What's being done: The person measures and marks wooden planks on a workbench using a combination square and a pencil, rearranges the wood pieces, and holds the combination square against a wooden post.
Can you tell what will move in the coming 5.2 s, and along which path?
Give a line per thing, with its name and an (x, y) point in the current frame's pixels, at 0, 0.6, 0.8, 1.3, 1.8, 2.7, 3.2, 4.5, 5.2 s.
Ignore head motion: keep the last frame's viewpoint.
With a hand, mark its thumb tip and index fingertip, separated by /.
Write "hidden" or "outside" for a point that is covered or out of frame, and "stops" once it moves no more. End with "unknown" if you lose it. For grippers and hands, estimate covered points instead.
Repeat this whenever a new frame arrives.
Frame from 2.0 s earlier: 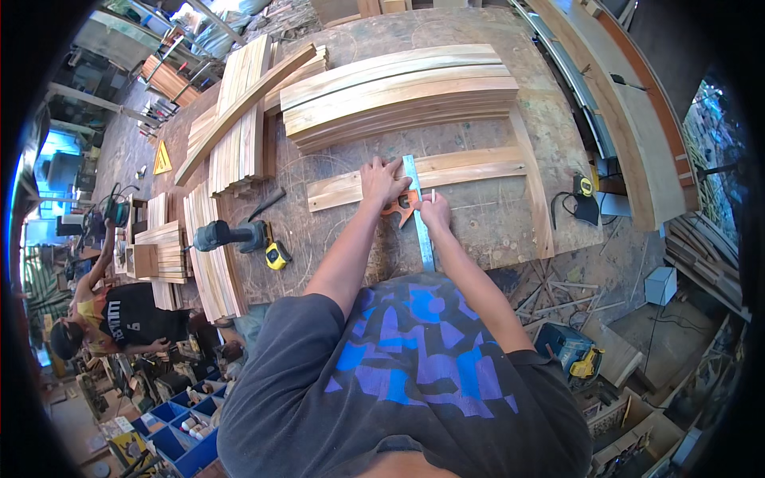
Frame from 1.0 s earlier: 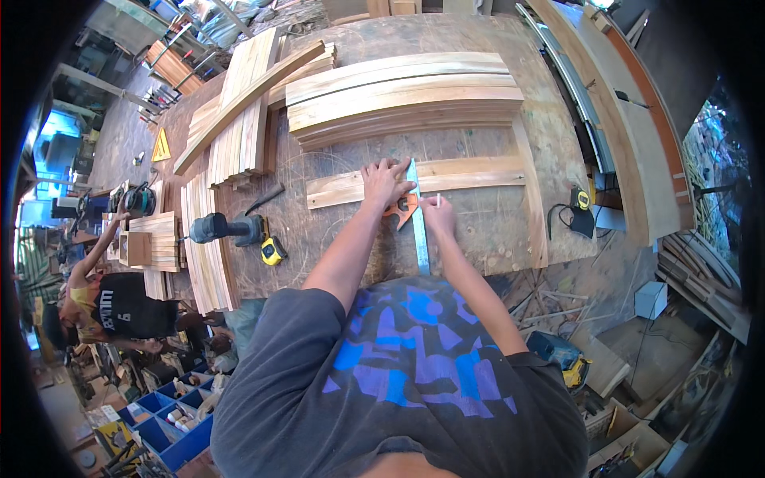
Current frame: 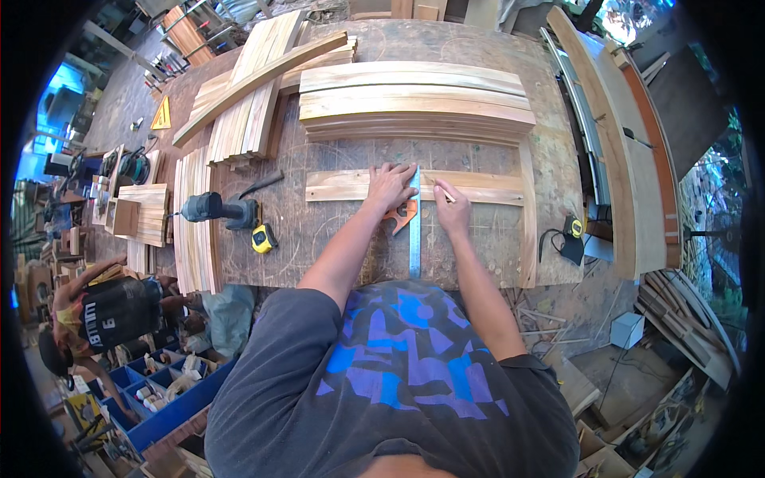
combination square with orange head: (412, 217) (413, 217) (412, 216) (433, 227) (456, 245) stops
white pencil: (446, 192) (441, 194) (454, 200) (457, 229) hidden hidden hidden (464, 227) (469, 234)
light wooden plank: (415, 178) (416, 177) (414, 178) (415, 178) (412, 179) (410, 72) (417, 66) stops
light wooden plank: hidden hidden hidden hidden hidden (262, 67) (262, 65) (392, 169) (393, 186)
left hand: (415, 192)/(414, 164) (417, 191)/(415, 163) (415, 192)/(413, 165) (408, 184)/(400, 158) (411, 187)/(404, 167) (410, 64)/(404, 49) (303, 47)/(292, 57) (296, 164)/(319, 147) (303, 163)/(318, 144)
right hand: (437, 187)/(439, 180) (435, 186)/(435, 182) (439, 195)/(441, 205) (450, 237)/(447, 229) (464, 210)/(466, 189) (471, 77)/(464, 63) (491, 150)/(492, 143) (483, 187)/(477, 193) (493, 197)/(490, 194)

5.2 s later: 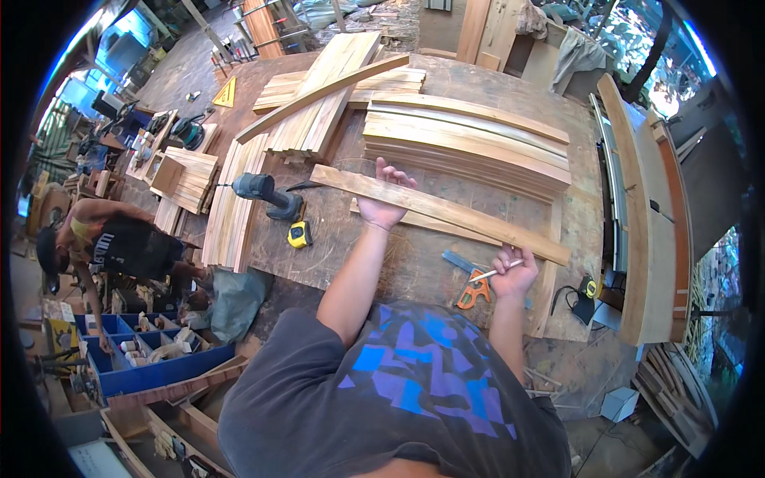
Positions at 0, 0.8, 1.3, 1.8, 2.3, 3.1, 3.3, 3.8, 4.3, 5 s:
combination square with orange head: (477, 281) (477, 281) (477, 281) (477, 281) (477, 281) (473, 269) (463, 265) (442, 248) stops
white pencil: (494, 272) (505, 258) (498, 223) (500, 226) (506, 231) (488, 270) (478, 264) (459, 251) stops
light wooden plank: (442, 209) (459, 199) (460, 208) stops
left hand: (359, 173)/(378, 159) (348, 163)/(354, 163) (353, 182)/(351, 181) (352, 187)/(351, 184) (355, 193)/(353, 189) (427, 204)/(428, 194) (431, 206)/(433, 199) (445, 213)/(440, 200) (449, 224)/(447, 200) (449, 224)/(446, 200)
right hand: (522, 242)/(520, 239) (503, 227)/(499, 227) (496, 224)/(501, 213) (497, 228)/(501, 217) (502, 233)/(506, 221) (480, 271)/(483, 269) (469, 260)/(469, 262) (447, 246)/(448, 250) stops

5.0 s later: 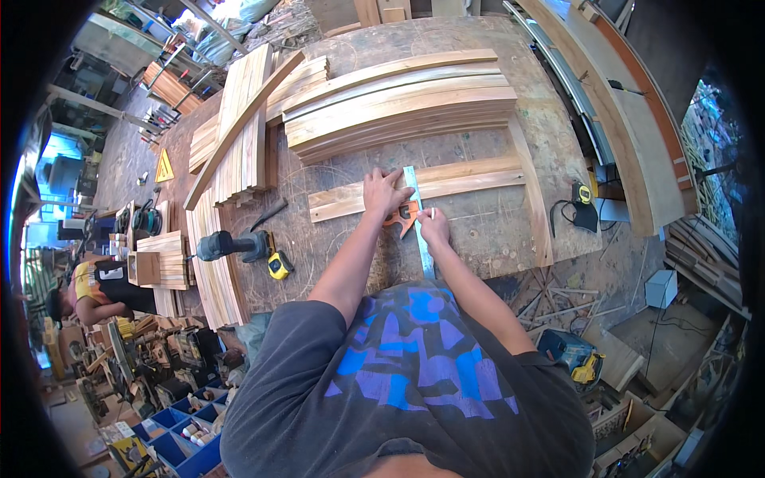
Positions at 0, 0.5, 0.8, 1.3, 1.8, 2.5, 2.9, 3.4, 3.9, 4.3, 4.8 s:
combination square with orange head: (415, 217) (415, 217) (415, 216) (416, 217) (417, 217) (417, 217) (416, 218) (416, 216) (415, 216) (414, 217) (433, 220)
white pencil: (433, 213) (433, 213) (454, 204) (452, 210) (440, 217) (440, 217) (442, 217) (460, 184) (438, 182) (449, 191) (467, 208)
right hand: (418, 213)/(422, 216) (418, 213)/(422, 216) (442, 199)/(437, 210) (439, 211)/(440, 217) (423, 227)/(426, 226) (423, 227)/(425, 227) (428, 219)/(428, 226) (445, 172)/(443, 176) (429, 179)/(429, 172) (434, 189)/(437, 192) (449, 224)/(448, 221)

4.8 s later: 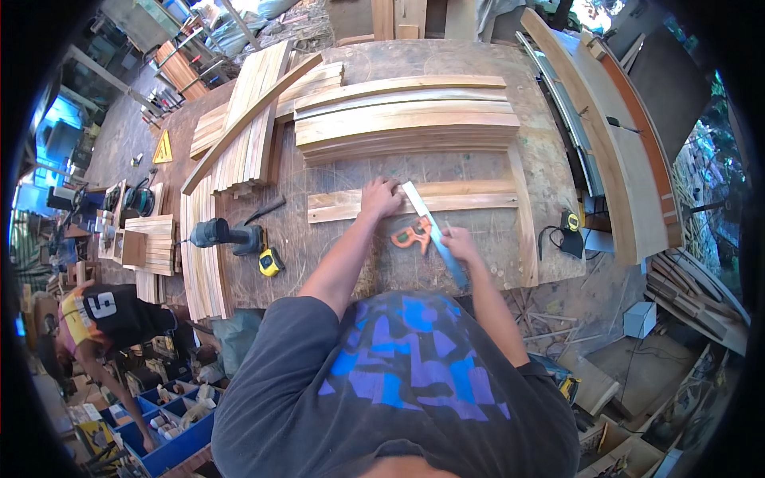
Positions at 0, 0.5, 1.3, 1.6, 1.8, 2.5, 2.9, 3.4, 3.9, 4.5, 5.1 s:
combination square with orange head: (427, 234) (456, 254) stops
white pencil: (461, 227) (474, 244) (448, 172) (445, 105) (443, 92) hidden hidden hidden (512, 216) (489, 214) (441, 192)
light wooden plank: (412, 190) (414, 192) (410, 172) (407, 109) (405, 99) stops
light wooden plank: (245, 118) (245, 118) (245, 118) (245, 118) (245, 118) (260, 111) (261, 107) (386, 138) (432, 200) (401, 188) (412, 192)
left hand: (402, 196)/(398, 181) (403, 202)/(395, 183) (401, 174)/(399, 158) (398, 115)/(396, 98) (391, 105)/(388, 83) (311, 76)/(297, 64) (271, 94)/(265, 94) (437, 134)/(412, 137) (403, 205)/(396, 212) (381, 198)/(385, 178) (385, 198)/(386, 181)
right hand: (441, 240)/(441, 238) (475, 252)/(474, 248) (455, 174)/(445, 155) (452, 112)/(445, 97) (447, 99)/(440, 81) (454, 100)/(456, 73) (476, 172)/(480, 164) (502, 165)/(498, 165) (517, 182)/(514, 192) (482, 190)/(480, 189) (437, 199)/(440, 182)

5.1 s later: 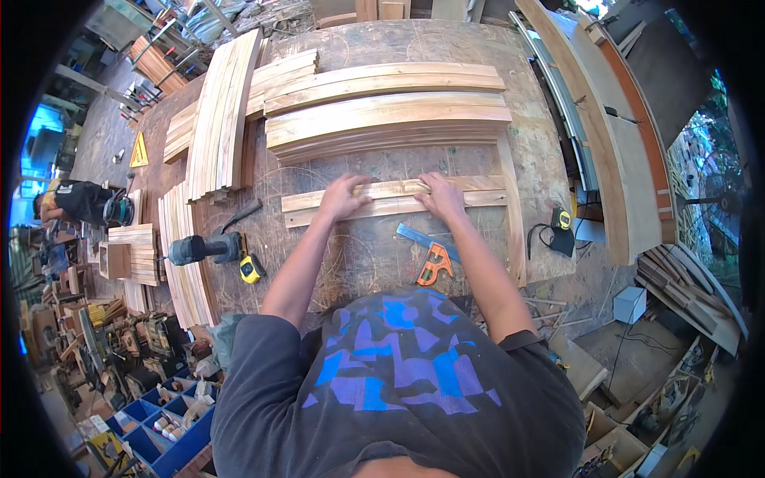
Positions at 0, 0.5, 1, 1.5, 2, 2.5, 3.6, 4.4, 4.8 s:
white pencil: (423, 188) (425, 182) (422, 173) (423, 179) (417, 175) (446, 166) (423, 210) (404, 219) (402, 214)
light wooden plank: (392, 189) (391, 188) (393, 188) (391, 191) (382, 188) (388, 193) (247, 94) (249, 107) (249, 107)
light wooden plank: hidden hidden hidden hidden hidden hidden (232, 100) (226, 120) (231, 192)
left hand: (363, 198)/(364, 178) (289, 201)/(285, 192) (289, 190)/(281, 200) (288, 203)/(284, 204) (285, 206)/(283, 205) (314, 241)/(310, 238) (249, 157)/(238, 158) (212, 200)/(225, 202) (254, 308)/(254, 310)
right hand: (418, 196)/(422, 177) (418, 187)/(420, 174) (415, 178)/(422, 178) (420, 182)/(422, 179) (418, 185)/(417, 173) (441, 177)/(438, 165) (418, 214)/(418, 208) (394, 218)/(394, 213) (244, 181)/(249, 198)

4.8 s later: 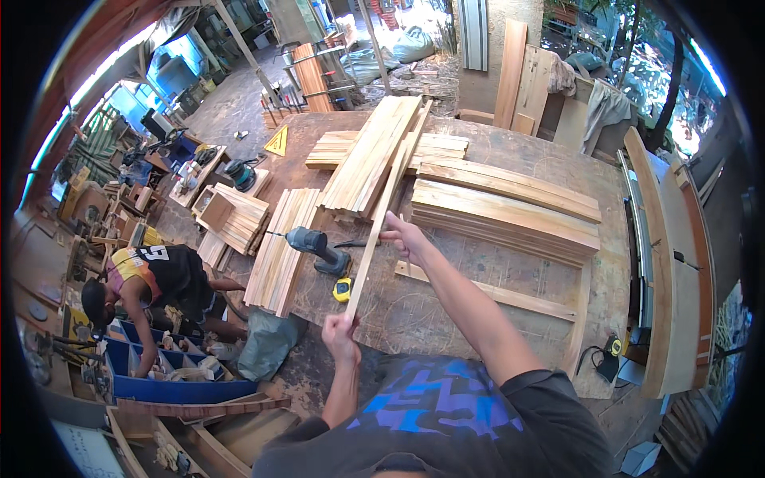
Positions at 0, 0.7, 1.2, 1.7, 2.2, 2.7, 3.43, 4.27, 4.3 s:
combination square with orange head: (514, 347) (514, 347) (514, 347) (514, 347) (514, 347) (514, 347) (511, 343) (485, 312) (485, 312)
white pencil: (497, 300) (499, 290) (510, 324) (499, 310) (497, 279) (506, 279) hidden (500, 327) (499, 327)
light wooden plank: (381, 217) (484, 283) (517, 292) (492, 279) (489, 268) (492, 280) stops
left hand: (345, 316)/(342, 319) (349, 300)/(345, 282) (386, 272)/(390, 286) (390, 247)/(390, 262) (393, 240)/(395, 249) (401, 248)/(396, 253) (401, 260)/(395, 258) (473, 267)/(473, 258) (480, 271)/(480, 262)
right hand: (389, 216)/(383, 232) (479, 287)/(480, 268) (514, 296)/(517, 295) (496, 281)/(493, 287) (495, 282)/(503, 270) (503, 286)/(507, 276) (522, 358)/(528, 349) (486, 328)/(485, 327) (484, 328)/(483, 327)

